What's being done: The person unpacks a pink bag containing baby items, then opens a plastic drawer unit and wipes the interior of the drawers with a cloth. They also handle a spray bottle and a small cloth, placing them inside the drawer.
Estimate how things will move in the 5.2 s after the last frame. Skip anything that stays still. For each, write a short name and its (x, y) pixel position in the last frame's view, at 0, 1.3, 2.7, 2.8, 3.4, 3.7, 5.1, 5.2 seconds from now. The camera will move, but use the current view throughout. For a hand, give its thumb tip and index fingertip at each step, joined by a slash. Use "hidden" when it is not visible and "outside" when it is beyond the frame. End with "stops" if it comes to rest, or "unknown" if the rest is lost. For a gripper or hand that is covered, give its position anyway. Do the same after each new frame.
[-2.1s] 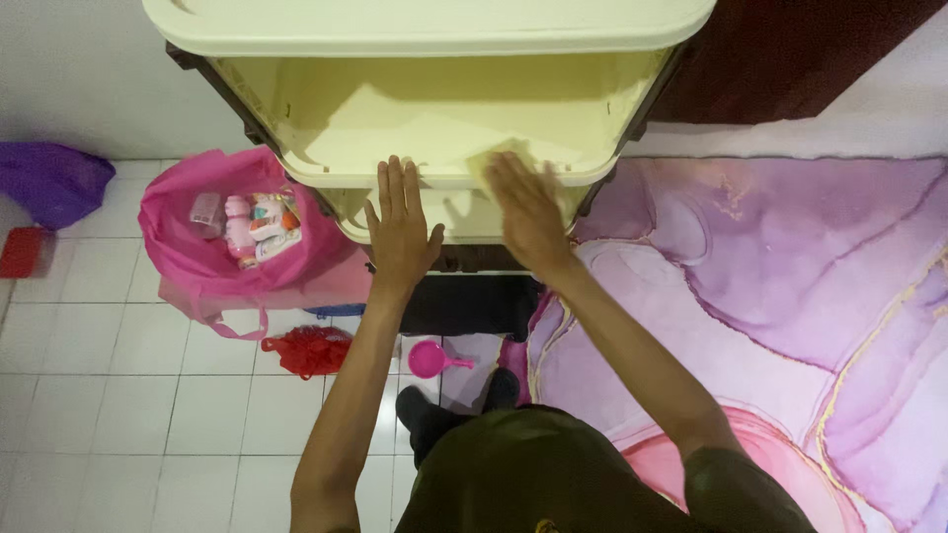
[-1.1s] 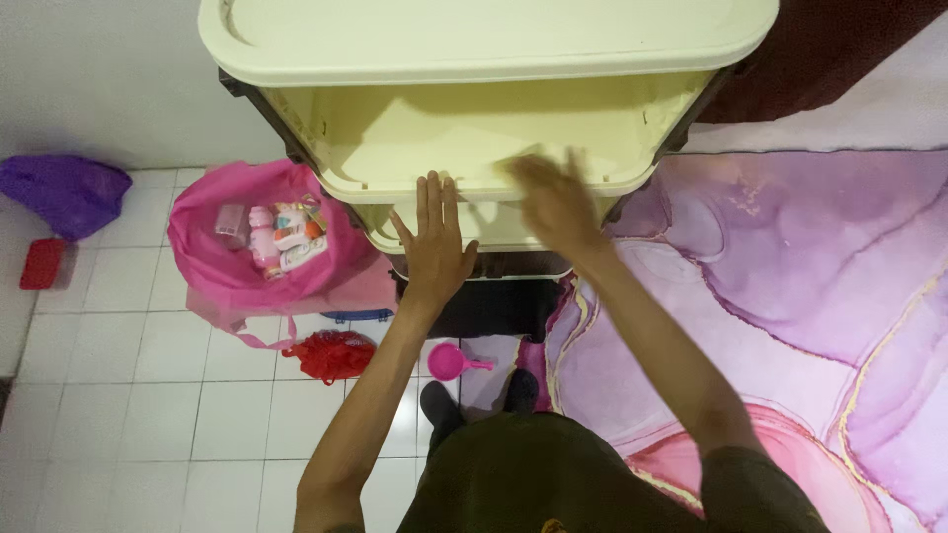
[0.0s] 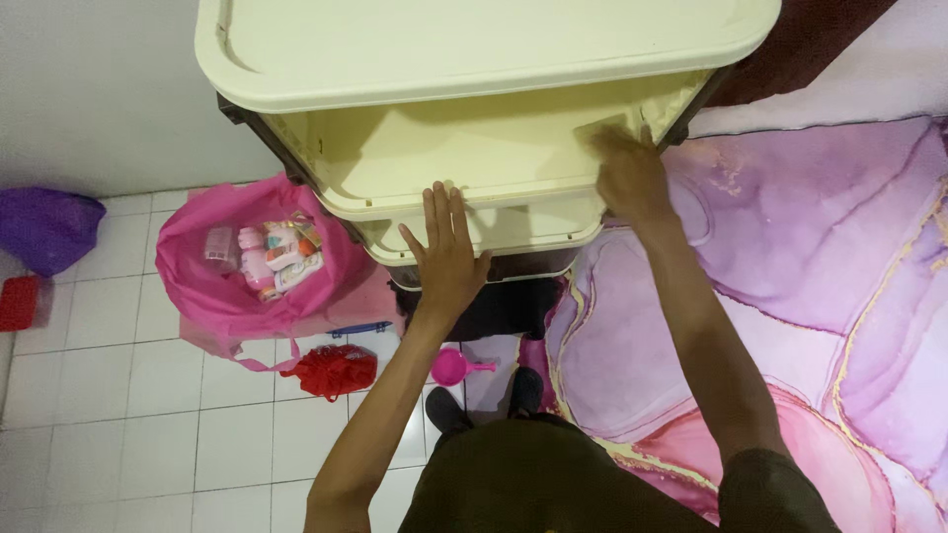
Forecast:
pale yellow cloth: (603, 138) (498, 139) (609, 121) (590, 115) (543, 134) (575, 102) (519, 135) (566, 123)
right hand: (608, 165)/(585, 136) (497, 170)/(485, 137) (605, 148)/(603, 119) (581, 143)/(578, 114) (562, 158)/(524, 134) (565, 135)/(562, 102) (540, 165)/(503, 139) (584, 155)/(555, 120)

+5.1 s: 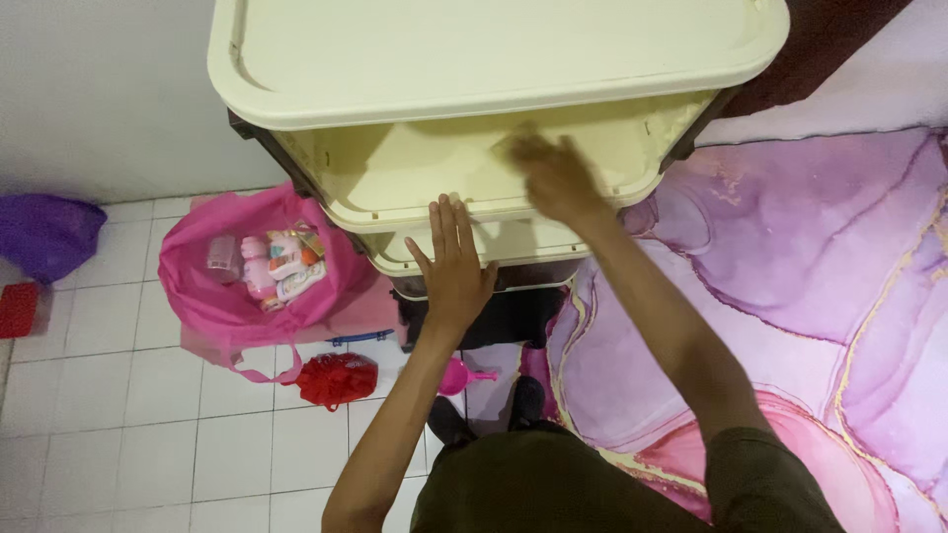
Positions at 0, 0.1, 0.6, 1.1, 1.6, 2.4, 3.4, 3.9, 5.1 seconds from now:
pale yellow cloth: (520, 145) (567, 134) (513, 120) (567, 122) (510, 119) (610, 139) (571, 152) (497, 137) (576, 143)
right hand: (541, 176)/(505, 149) (585, 166)/(557, 131) (507, 145)/(497, 127) (583, 155)/(549, 123) (504, 136)/(497, 119) (597, 165)/(597, 159) (570, 189)/(558, 151) (526, 153)/(479, 139) (586, 171)/(564, 143)

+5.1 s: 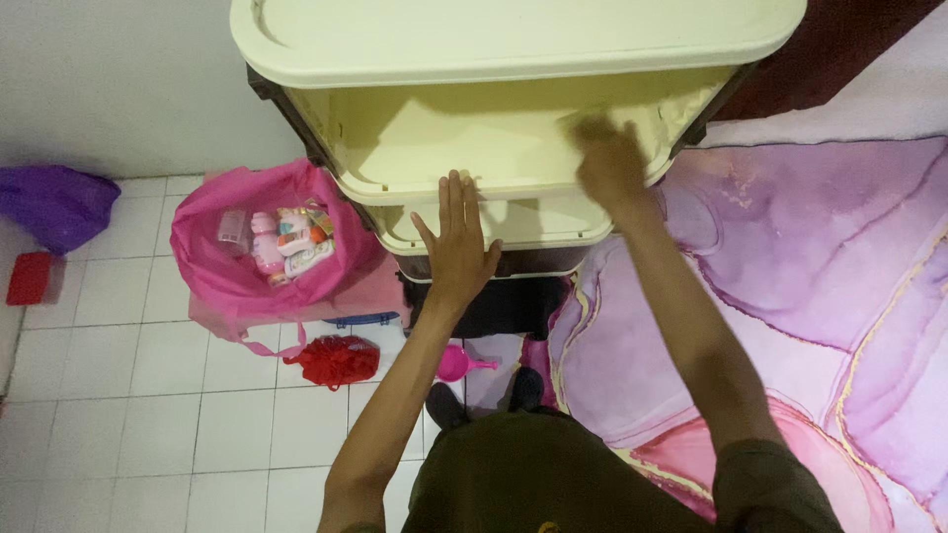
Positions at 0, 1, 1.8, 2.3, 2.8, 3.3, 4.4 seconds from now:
pale yellow cloth: (587, 129) (493, 125) (457, 113) (593, 123) (490, 147) (508, 184) (517, 227)
left hand: (497, 242)/(463, 179) (501, 252)/(469, 184) (507, 251)/(474, 185) (501, 249)/(470, 185) (502, 253)/(467, 186) (489, 228)/(461, 181) (509, 258)/(471, 205)
right hand: (595, 157)/(575, 128) (520, 152)/(481, 129) (468, 128)/(438, 101) (601, 158)/(583, 116) (494, 173)/(479, 143) (538, 190)/(534, 154) (530, 234)/(526, 212)

